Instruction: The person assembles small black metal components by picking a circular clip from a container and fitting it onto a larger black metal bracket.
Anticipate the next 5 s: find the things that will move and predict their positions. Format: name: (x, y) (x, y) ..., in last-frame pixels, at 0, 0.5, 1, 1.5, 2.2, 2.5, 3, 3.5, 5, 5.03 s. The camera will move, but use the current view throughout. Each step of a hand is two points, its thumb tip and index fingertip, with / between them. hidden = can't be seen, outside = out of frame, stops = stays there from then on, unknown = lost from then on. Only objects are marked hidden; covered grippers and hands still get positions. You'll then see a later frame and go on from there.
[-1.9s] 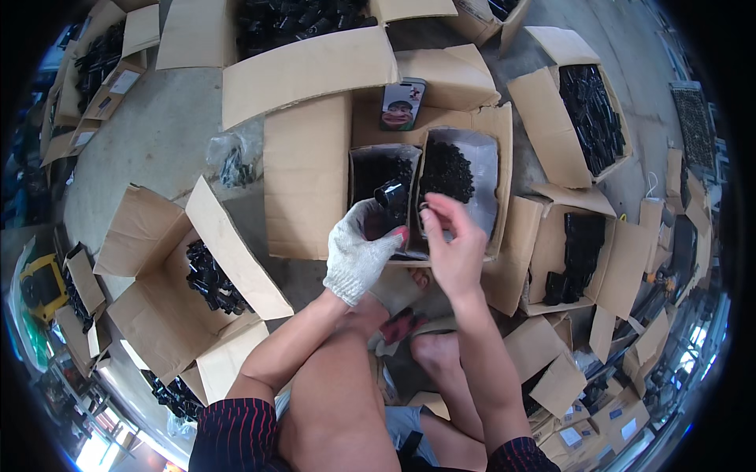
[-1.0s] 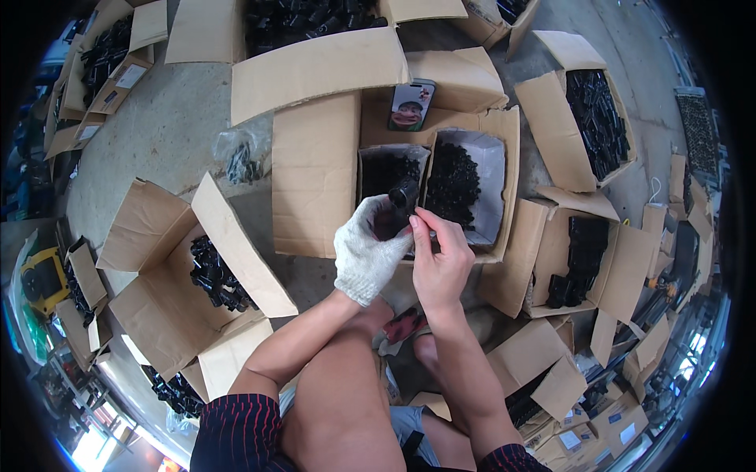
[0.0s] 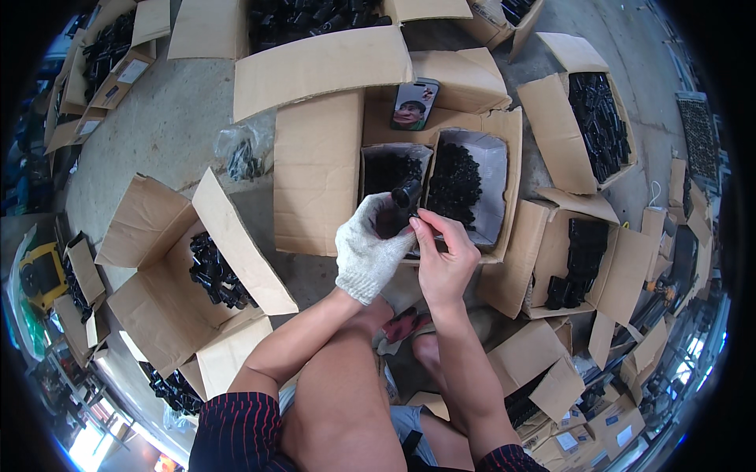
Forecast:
black metal pipe clamp bracket: (402, 202) (403, 201) (402, 207) (409, 206) (402, 210) (393, 219) (193, 276) hidden hidden hidden
black metal pipe clamp bracket: hidden hidden hidden hidden hidden hidden (553, 285) (552, 283) (433, 246) (433, 247)
left hand: (415, 225)/(398, 202) (414, 226)/(397, 203) (414, 230)/(395, 208) (420, 232)/(403, 210) (410, 231)/(395, 211) (406, 234)/(394, 210) (218, 274)/(203, 252) (219, 261)/(201, 247) (421, 242)/(421, 207) (421, 242)/(421, 207)
right hand: (416, 221)/(424, 213) (414, 221)/(422, 215) (413, 220)/(420, 224) (417, 224)/(428, 225) (413, 228)/(423, 229) (410, 227)/(416, 233) (556, 282)/(561, 284) (551, 283)/(559, 282) (455, 266)/(460, 254) (456, 266)/(461, 254)

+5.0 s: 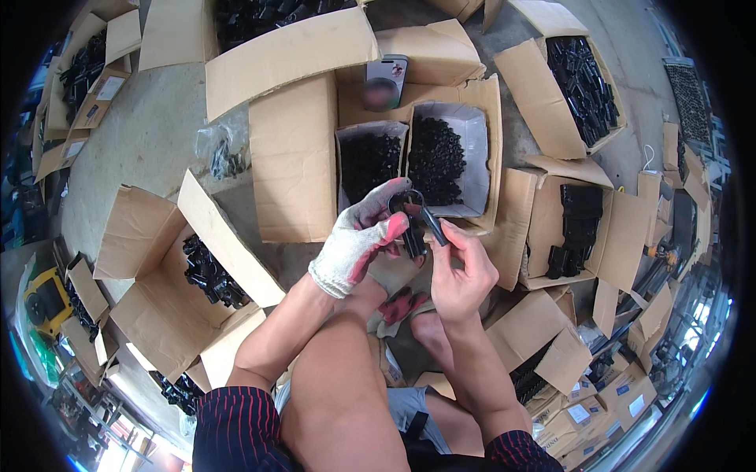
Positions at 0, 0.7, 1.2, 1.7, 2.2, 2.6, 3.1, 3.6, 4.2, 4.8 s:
black metal pipe clamp bracket: (415, 222) (416, 225) (423, 221) (419, 223) (424, 224) (419, 223) (424, 221) (421, 224) (412, 221) (332, 212)
left hand: (400, 218)/(400, 183) (409, 224)/(408, 191) (414, 221)/(412, 191) (414, 220)/(411, 191) (418, 223)/(414, 189) (415, 222)/(409, 186) (418, 224)/(414, 186) (420, 222)/(414, 188) (411, 222)/(402, 187) (339, 222)/(317, 182)
right hand: (441, 240)/(445, 227) (434, 251)/(436, 236) (447, 246)/(447, 231) (440, 245)/(441, 232) (445, 244)/(444, 233) (445, 243)/(442, 232) (447, 242)/(448, 229) (443, 245)/(444, 234) (417, 251)/(428, 228) (413, 188)/(412, 178)

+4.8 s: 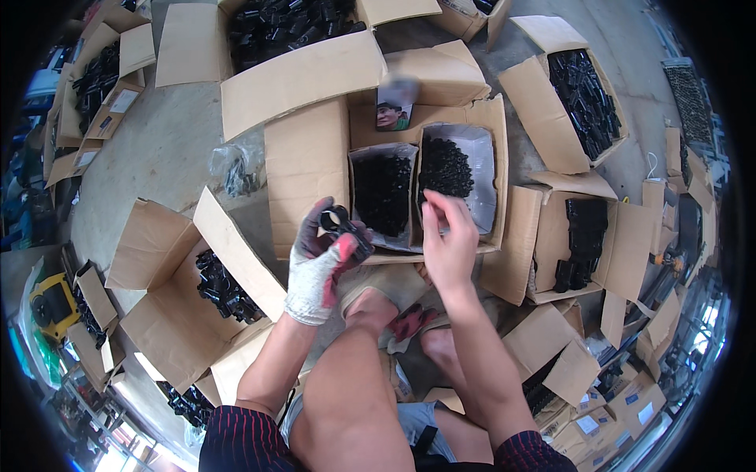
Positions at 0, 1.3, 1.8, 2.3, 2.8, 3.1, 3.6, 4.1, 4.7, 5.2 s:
black metal pipe clamp bracket: (346, 231) (383, 233) (398, 231) (403, 228) (398, 219) (394, 223) (405, 214) (398, 213) (400, 208) (395, 214)
small black bolt: (423, 195) (400, 231) hidden hidden hidden hidden hidden hidden hidden hidden
left hand: (353, 241)/(331, 202) (392, 263)/(370, 207) (396, 258)/(394, 204) (397, 238)/(396, 219) (395, 236)/(390, 221) (396, 241)/(390, 223) (412, 241)/(399, 216) (408, 238)/(394, 216) (410, 235)/(396, 212) (404, 238)/(390, 216)
right hand: (423, 208)/(423, 199) (408, 237)/(411, 221) (398, 244)/(409, 221) (413, 222)/(415, 208) (452, 189)/(449, 184) (444, 185)/(444, 179) (412, 226)/(413, 217) (414, 228)/(413, 218) (416, 225)/(418, 215) (409, 231)/(410, 219)

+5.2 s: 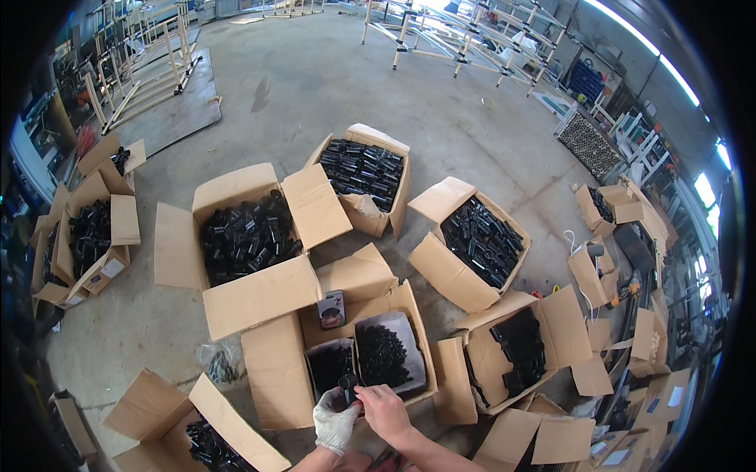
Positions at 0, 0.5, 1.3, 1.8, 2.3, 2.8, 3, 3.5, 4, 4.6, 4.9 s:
black metal pipe clamp bracket: (348, 388) (350, 388) (355, 385) (354, 385) (347, 390) (349, 388) (347, 395) (360, 389) (340, 400) (170, 427) hidden
left hand: (359, 404)/(345, 390) (362, 402)/(346, 389) (365, 399)/(348, 385) (364, 401)/(349, 386) (360, 405)/(343, 391) (363, 404)/(346, 390) (361, 407)/(346, 393) (369, 400)/(352, 389) (351, 408)/(335, 392) (175, 433)/(166, 428) (194, 422)/(177, 413)
right hand: (360, 397)/(358, 389) (359, 392)/(362, 387) (365, 392)/(367, 386) (365, 395)/(365, 387) (354, 393)/(365, 397) (352, 397)/(365, 394) (354, 398)/(367, 396) (365, 392)/(374, 394) (354, 399)/(371, 403) (509, 381)/(515, 376) (507, 381)/(514, 375)

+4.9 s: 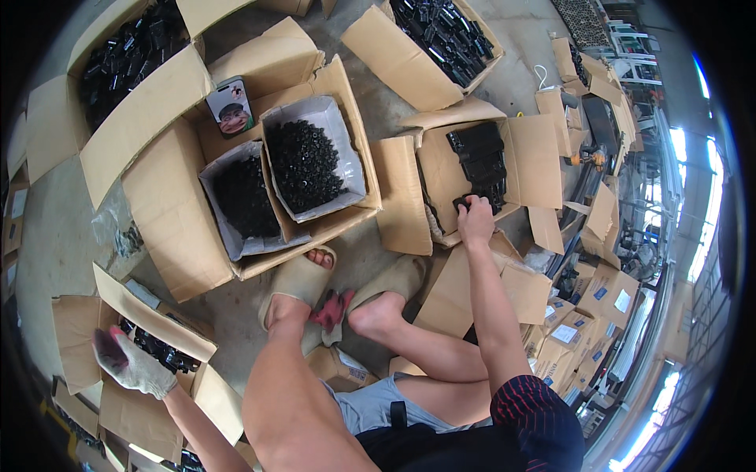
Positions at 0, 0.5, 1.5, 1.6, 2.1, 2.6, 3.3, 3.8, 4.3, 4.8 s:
black metal pipe clamp bracket: (462, 204) (354, 234) (281, 250) (282, 251) (283, 247) (278, 252) (232, 270) (242, 253) (258, 249) (260, 249)
left hand: (116, 332)/(100, 330) (339, 276)/(329, 217) (274, 253)/(264, 224) (274, 254)/(265, 224) (272, 252)/(266, 224) (271, 258)/(260, 227) (220, 269)/(205, 253) (237, 253)/(217, 236) (255, 255)/(232, 222) (275, 276)/(239, 234)
right hand: (461, 206)/(469, 201) (373, 223)/(368, 202) (308, 265)/(303, 259) (306, 267)/(302, 262) (308, 263)/(304, 259) (302, 274)/(295, 267) (253, 191)/(257, 187) (253, 190)/(254, 184) (283, 245)/(280, 228) (279, 253)/(281, 244)

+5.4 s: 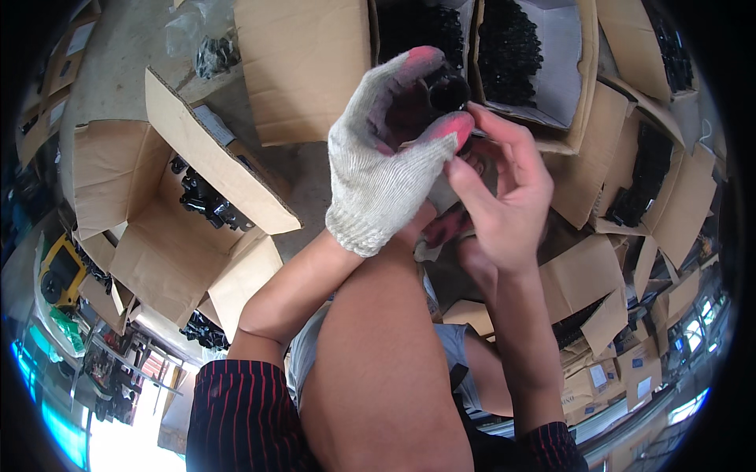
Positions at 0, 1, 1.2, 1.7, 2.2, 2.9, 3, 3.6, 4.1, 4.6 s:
black metal pipe clamp bracket: (448, 97) (451, 92) (452, 93) (456, 89) (457, 83) (456, 85) (450, 90) (466, 112) (467, 113) (257, 180)
small black nut: hidden hidden (502, 53) (474, 97) (475, 96) (475, 102) hidden hidden hidden hidden
left hand: (470, 133)/(430, 59) (459, 108)/(445, 92) (462, 114)/(445, 94) (468, 119)/(450, 97) (473, 118)/(448, 94) (466, 119)/(437, 77) (464, 125)/(435, 77) (473, 145)/(451, 99) (478, 149)/(459, 102) (302, 201)/(274, 160)
right hand: (455, 152)/(471, 115) (497, 69)/(494, 59) (505, 62)/(502, 53) (481, 104)/(482, 90) (482, 103)/(483, 90) (480, 94)/(483, 106) (483, 93)/(484, 107) (481, 127)/(490, 129) (487, 128)/(497, 132) (562, 148)/(542, 162)

